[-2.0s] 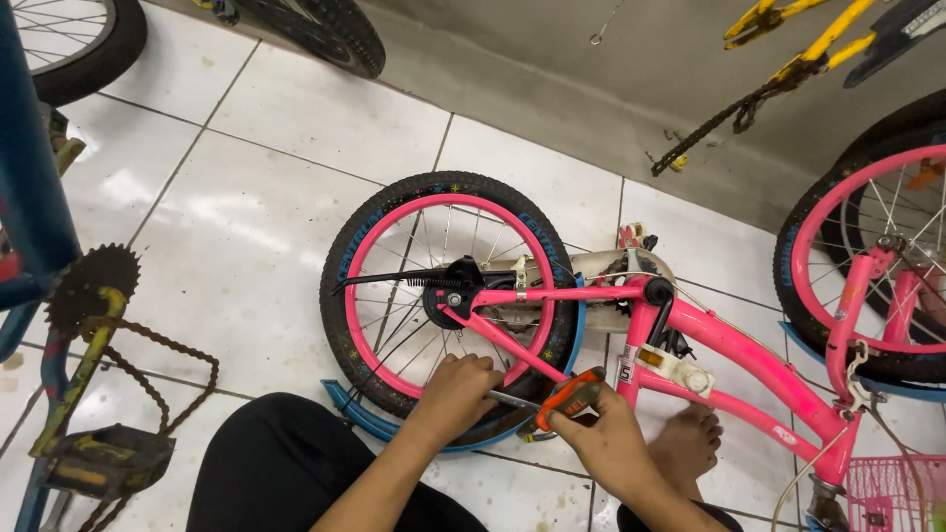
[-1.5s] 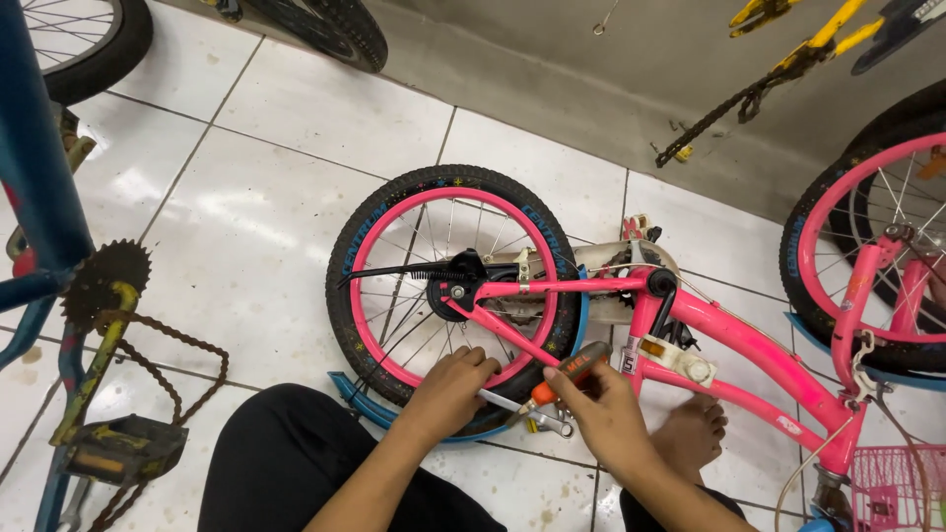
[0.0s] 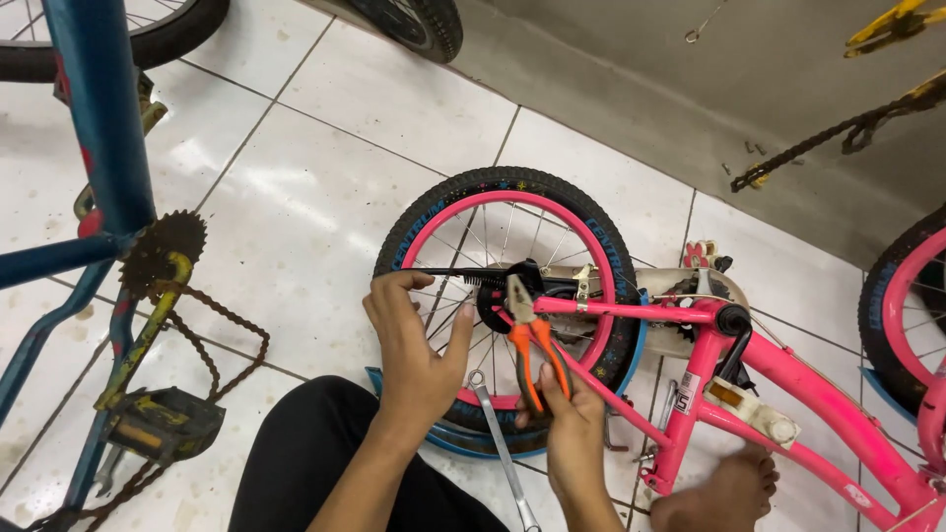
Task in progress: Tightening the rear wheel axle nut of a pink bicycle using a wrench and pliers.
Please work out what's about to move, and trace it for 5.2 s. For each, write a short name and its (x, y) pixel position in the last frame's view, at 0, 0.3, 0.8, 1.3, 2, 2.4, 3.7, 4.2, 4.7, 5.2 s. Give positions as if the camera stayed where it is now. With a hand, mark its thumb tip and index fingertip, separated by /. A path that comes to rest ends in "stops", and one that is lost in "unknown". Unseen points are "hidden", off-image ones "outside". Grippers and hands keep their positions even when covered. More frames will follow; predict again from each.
silver ring wrench: (503, 451) (503, 451) (503, 451) (503, 451) (496, 442) (546, 397) (551, 346) stops
orange-handled pliers: (531, 337) (518, 335) (502, 350) (499, 348) (490, 337) (481, 333) (493, 359) (492, 342) (482, 343) (494, 351)
left hand: (466, 308)/(434, 288) (514, 368)/(520, 358) (483, 372)/(489, 383) (526, 368)/(505, 381) (500, 376)/(472, 361) (484, 361)/(460, 365) (514, 389)/(463, 396) (515, 378)/(471, 378) (495, 379)/(465, 379) (515, 392)/(475, 380)
right hand: (543, 367)/(531, 385) (516, 383)/(521, 416) (509, 391)/(518, 428) (493, 395)/(494, 417) (485, 435)/(503, 422) (529, 391)/(520, 390) (532, 338)/(530, 327) stops

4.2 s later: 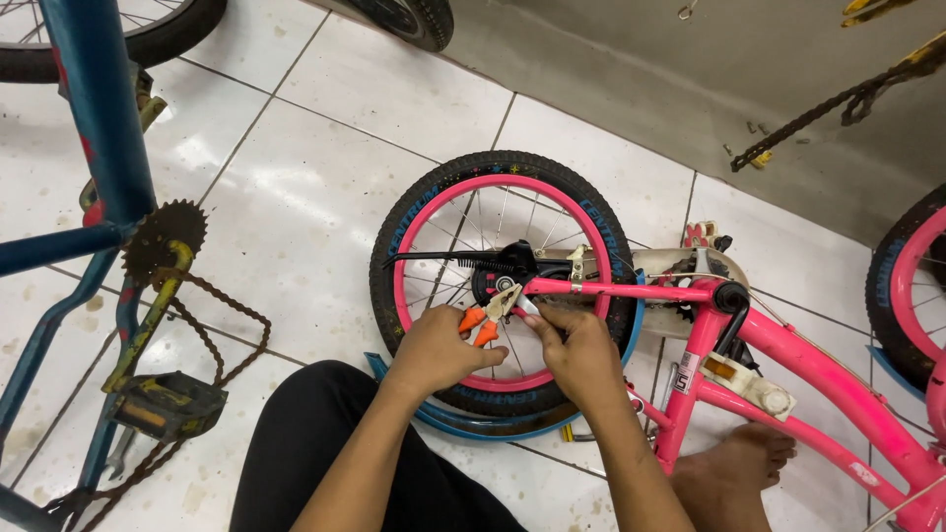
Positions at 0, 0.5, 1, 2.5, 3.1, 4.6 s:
silver ring wrench: (547, 327) (549, 326) (549, 328) (555, 333) (565, 343) (532, 366)
left hand: (509, 356)/(466, 355) (489, 356)/(460, 357) (508, 369)/(470, 358) (493, 365)/(467, 313) (491, 355)/(469, 323) (486, 363)/(462, 335)
right hand: (530, 318)/(530, 306) (529, 315)/(528, 305) (529, 314)/(530, 305) (528, 318)/(525, 308) (587, 369)/(581, 392) (525, 366)/(535, 388)

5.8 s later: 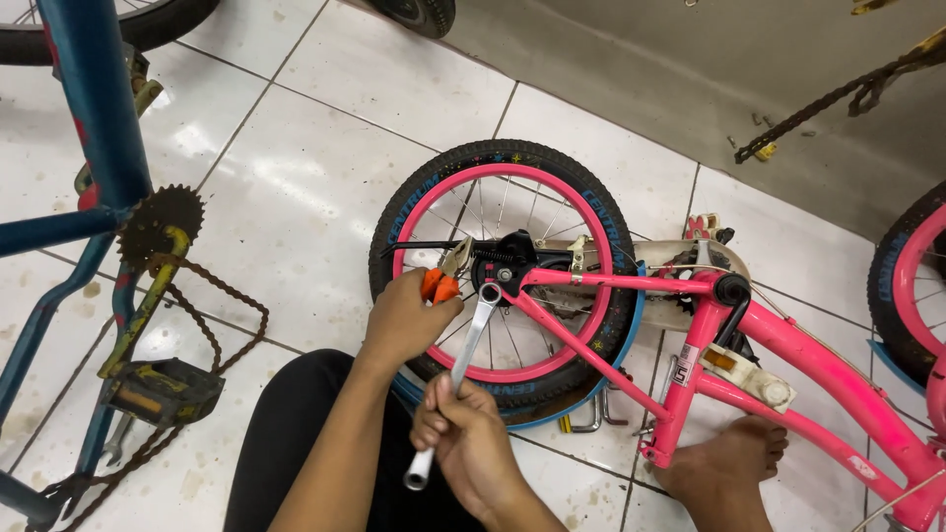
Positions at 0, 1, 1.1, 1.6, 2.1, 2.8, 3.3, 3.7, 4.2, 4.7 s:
silver ring wrench: (457, 377) (505, 324) (511, 322) (538, 243) (561, 246) (538, 228) (543, 232) (544, 234) (555, 228) (525, 269)
orange-handled pliers: (440, 281) (459, 287) (459, 284) (433, 254) (416, 245) (474, 288) (484, 289) (486, 289) (469, 287) (416, 251)
left hand: (460, 301)/(436, 308) (470, 313)/(458, 314) (472, 311)/(458, 311) (452, 282)/(449, 273) (437, 256)/(433, 252) (487, 321)/(479, 301) (493, 316)/(472, 306) (491, 319)/(478, 301) (483, 315)/(469, 302) (437, 268)/(440, 261)
right hand: (436, 378)/(434, 408) (500, 324)/(502, 311) (503, 324)/(500, 316) (527, 236)/(515, 216) (553, 238)/(535, 221) (508, 237)/(515, 234) (503, 235)/(530, 246) (509, 244)/(520, 247) (522, 227)/(535, 228) (493, 269)/(505, 274)

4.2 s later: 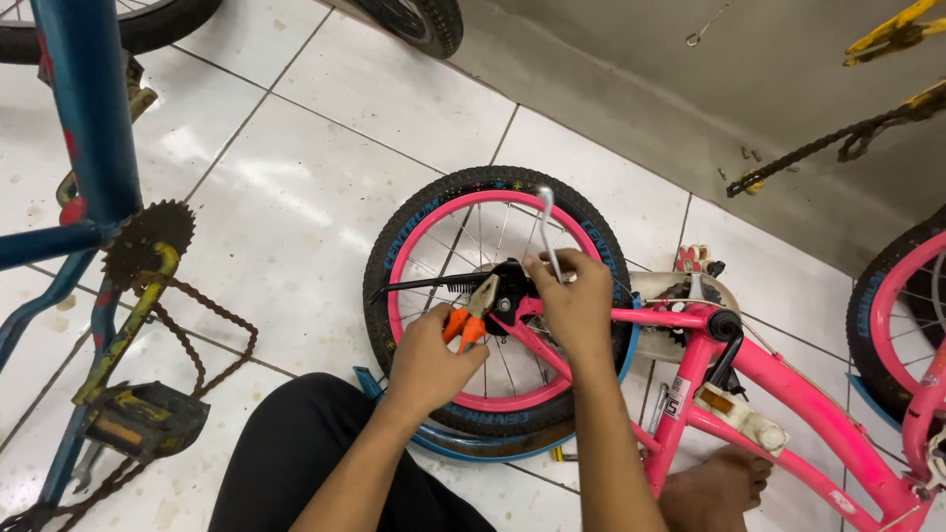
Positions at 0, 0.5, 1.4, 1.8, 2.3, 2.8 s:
silver ring wrench: (557, 266) (525, 304) (522, 315) (528, 372) (538, 343) (539, 341)
orange-handled pliers: (469, 321) (417, 285) (439, 296) (458, 287) (445, 290) (446, 290)
left hand: (482, 351)/(467, 335) (438, 303)/(440, 295) (453, 327)/(442, 316) (472, 314)/(450, 260) (457, 320)/(446, 272) (459, 323)/(446, 274)
right hand: (525, 263)/(536, 264) (493, 303)/(504, 309) (519, 318)/(513, 330) (532, 377)/(515, 395) (539, 340)/(534, 372) (540, 335)/(538, 370)

